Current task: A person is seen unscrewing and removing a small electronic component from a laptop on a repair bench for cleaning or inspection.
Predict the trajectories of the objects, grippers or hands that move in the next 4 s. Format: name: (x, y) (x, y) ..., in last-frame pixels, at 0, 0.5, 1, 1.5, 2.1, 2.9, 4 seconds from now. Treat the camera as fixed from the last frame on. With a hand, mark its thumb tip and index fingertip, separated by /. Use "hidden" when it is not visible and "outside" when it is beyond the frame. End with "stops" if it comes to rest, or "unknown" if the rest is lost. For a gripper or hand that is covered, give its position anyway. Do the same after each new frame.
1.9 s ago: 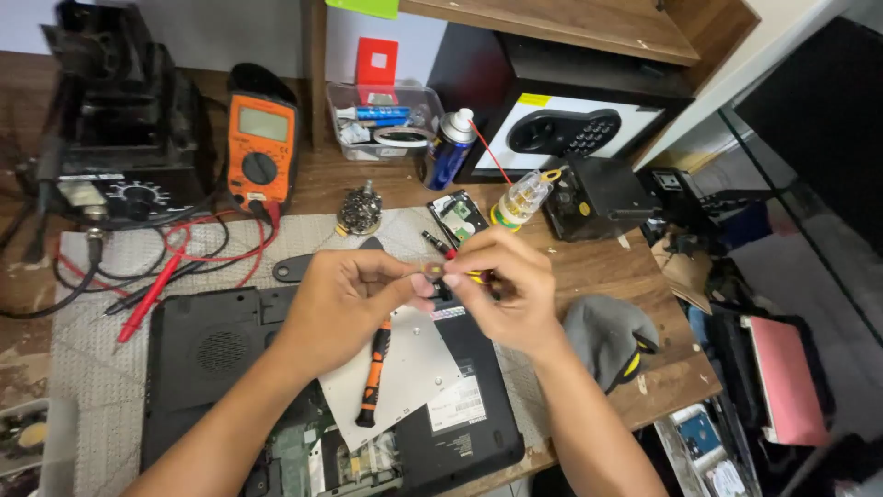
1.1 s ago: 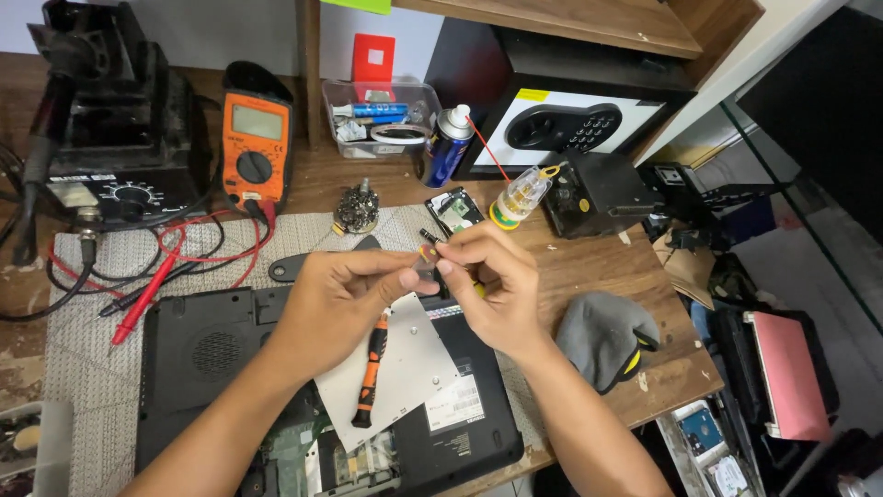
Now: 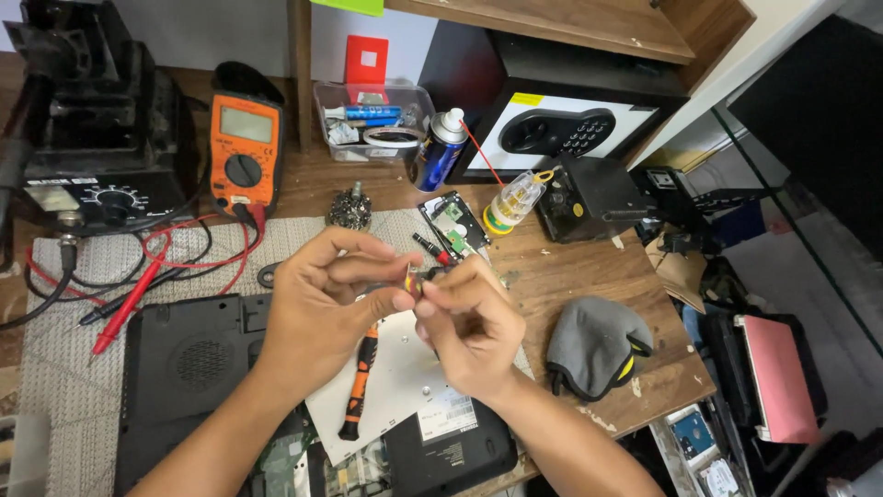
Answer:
yellow-rimmed coin cell battery: (411, 280) (466, 287) (424, 294) (418, 290) (417, 284) (416, 306) (394, 265)
small thin silvery strip: (407, 275) (409, 280) (418, 292) (414, 295) (413, 294) (406, 291) (395, 280)
yellow utility knife: hidden (456, 352) (447, 360) (437, 368) (443, 367) (450, 365) (447, 308)
left hand: (425, 301)/(396, 256) (422, 307)/(399, 256) (421, 318)/(408, 277) (422, 322)/(405, 274) (424, 317)/(414, 263) (418, 319)/(396, 265) (405, 280)/(385, 229)
right hand: (424, 298)/(422, 289) (477, 299)/(475, 289) (440, 309)/(446, 312) (432, 308)/(437, 313) (431, 298)/(440, 304) (432, 316)/(438, 315) (421, 283)/(413, 283)

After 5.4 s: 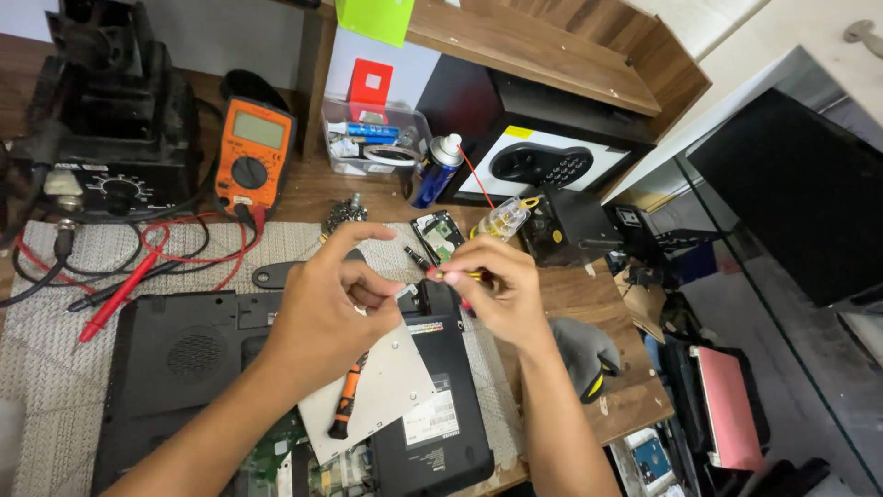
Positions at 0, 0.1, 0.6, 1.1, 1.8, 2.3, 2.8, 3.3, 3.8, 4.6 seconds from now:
yellow-rimmed coin cell battery: (436, 275) (442, 272) (440, 276) (441, 259) (442, 263) (415, 288) (436, 275) (411, 297) (426, 300) (410, 285)
small thin silvery strip: (406, 293) (405, 284) (402, 277) (403, 278) (406, 275) (411, 273) (393, 256) (400, 287) (396, 273) (396, 270)
yellow utility knife: (476, 276) (480, 273) (468, 322) (462, 324) (461, 314) (460, 307) (483, 298) hidden hidden (453, 302)
left hand: (391, 307)/(400, 244) (394, 295)/(395, 237) (391, 289)/(410, 260) (389, 294)/(406, 270) (398, 288)/(405, 275) (391, 276)/(409, 271) (375, 265)/(394, 241) (393, 277)/(401, 276) (391, 267)/(365, 281) (388, 261)/(364, 285)
right hand: (443, 273)/(440, 269) (453, 270)/(450, 267) (454, 280)/(446, 268) (451, 268)/(446, 260) (444, 271)/(445, 263) (420, 290)/(413, 283) (448, 275)/(445, 274) (416, 292)/(412, 294) (434, 296)/(431, 294) (415, 287)/(415, 285)

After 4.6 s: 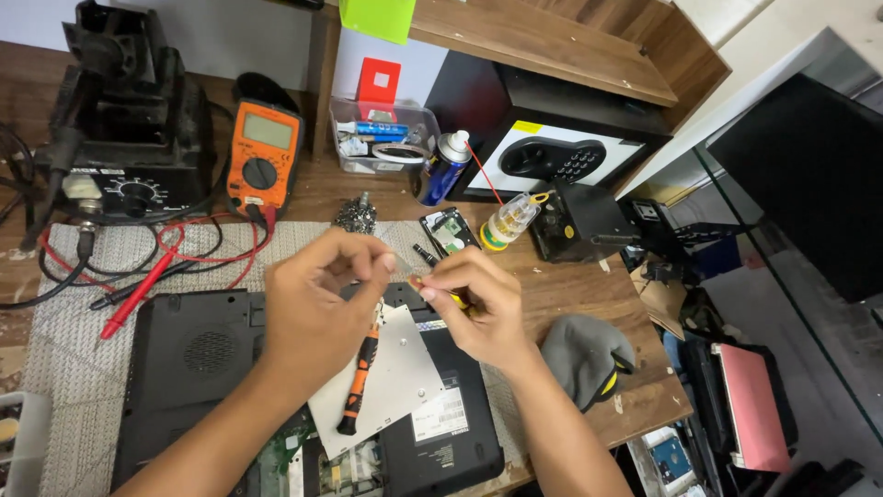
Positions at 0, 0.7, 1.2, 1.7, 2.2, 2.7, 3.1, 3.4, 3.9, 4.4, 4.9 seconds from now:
yellow-rimmed coin cell battery: (415, 283) (421, 288) (415, 289) (421, 285) (419, 276) (438, 260) (448, 271) (424, 283) (428, 275) (432, 267) (445, 266)
small thin silvery strip: (400, 268) (412, 270) (404, 274) (412, 278) (418, 291) (424, 304) (417, 293) (412, 284) (390, 259) (430, 293) (415, 274)
yellow utility knife: (458, 300) hidden hidden (467, 306) (451, 323) (459, 320) (473, 324) (470, 319) (465, 309) (476, 335) (491, 332)
left hand: (392, 259)/(368, 283) (398, 264)/(368, 290) (391, 264)/(359, 296) (399, 277)/(367, 289) (415, 293)/(399, 270) (422, 306)/(409, 268) (417, 286)/(400, 246) (412, 280)/(400, 249) (387, 257)/(391, 239) (414, 294)/(419, 288) (402, 279)/(402, 267)
right hand: (420, 285)/(420, 282) (431, 286)/(429, 284) (421, 289)/(422, 285) (425, 288)/(429, 274) (426, 285)/(427, 277) (447, 266)/(445, 259) (461, 273)/(458, 264) (434, 282)/(431, 273) (428, 318)/(412, 315) (447, 272)/(426, 241) (462, 264)/(445, 259)

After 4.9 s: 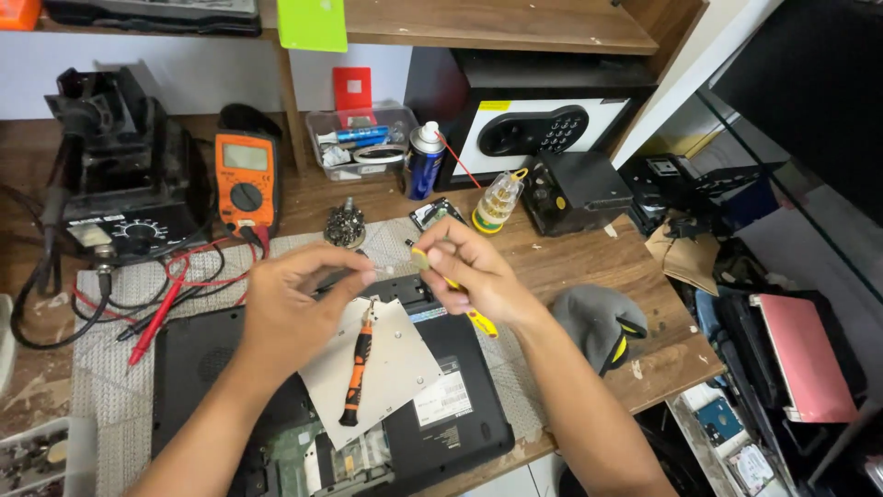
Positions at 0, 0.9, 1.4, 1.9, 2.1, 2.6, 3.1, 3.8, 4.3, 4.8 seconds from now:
yellow-rimmed coin cell battery: (419, 258) (390, 277) (403, 286) (422, 269) (430, 262) (404, 276) (405, 284) (417, 269) (410, 271) (403, 273)
small thin silvery strip: (385, 271) (378, 288) (383, 291) (389, 294) (391, 295) (395, 291) hidden hidden hidden hidden
yellow utility knife: (473, 315) (464, 340) (441, 294) (449, 286) (455, 275) (424, 283) (427, 285) (436, 275) (426, 287) (428, 284)
left hand: (374, 276)/(371, 266) (372, 278)/(380, 286) (375, 290)/(394, 293) (373, 289)/(396, 293) (374, 288)/(386, 291) (374, 289)/(392, 293) (372, 287)/(390, 291) (370, 285)/(386, 290) (375, 281)/(386, 287) (371, 279)/(384, 282)
right hand: (436, 253)/(418, 251) (392, 288)/(386, 279) (398, 294)/(398, 290) (414, 285)/(423, 291) (414, 282)/(421, 265) (396, 295)/(396, 275) (397, 291)/(402, 288) (401, 281)/(410, 272) (394, 288)/(401, 288) (394, 283)/(407, 286)

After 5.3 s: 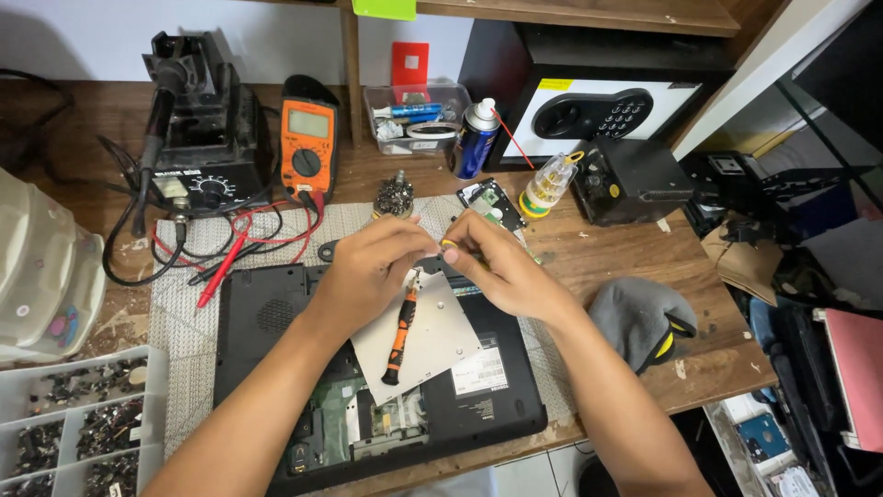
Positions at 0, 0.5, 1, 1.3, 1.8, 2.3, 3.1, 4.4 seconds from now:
yellow-rimmed coin cell battery: (448, 244) (450, 248) (462, 240) (469, 234) (456, 255) (465, 257) (464, 249) (447, 252)
right hand: (446, 251)/(448, 254) (448, 251)/(450, 260) (451, 250)/(458, 262) (455, 261)/(446, 235) (453, 264)/(446, 266) (454, 266)/(458, 271) (459, 264)/(441, 237) (439, 259)/(431, 253)

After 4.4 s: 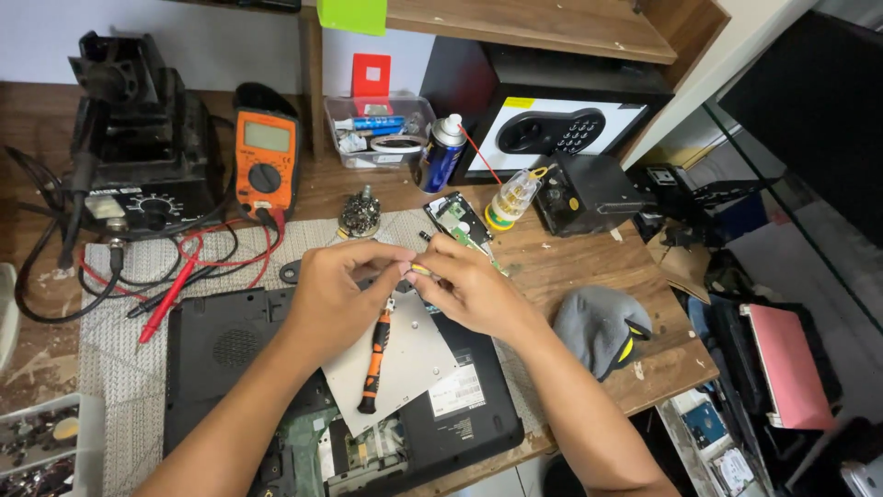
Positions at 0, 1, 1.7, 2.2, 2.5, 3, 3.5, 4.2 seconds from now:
yellow-rimmed coin cell battery: (421, 269) (418, 262) (419, 274) (437, 281) (430, 258) (416, 270) (418, 264) (421, 253)
yellow utility knife: hidden hidden hidden (456, 282) (453, 268) (460, 265) (467, 262) hidden
left hand: (403, 266)/(413, 252) (404, 265)/(408, 251) (411, 266)/(410, 255) (399, 252)/(393, 241) (397, 254)/(393, 243) (410, 262)/(409, 255) (405, 255)/(398, 241) (412, 254)/(415, 243)
right hand: (413, 278)/(405, 271) (426, 271)/(406, 237) (416, 280)/(428, 276) (420, 278)/(444, 278) (417, 275)/(439, 256) (416, 277)/(423, 277) (439, 262)/(457, 257) (435, 257)/(429, 256)

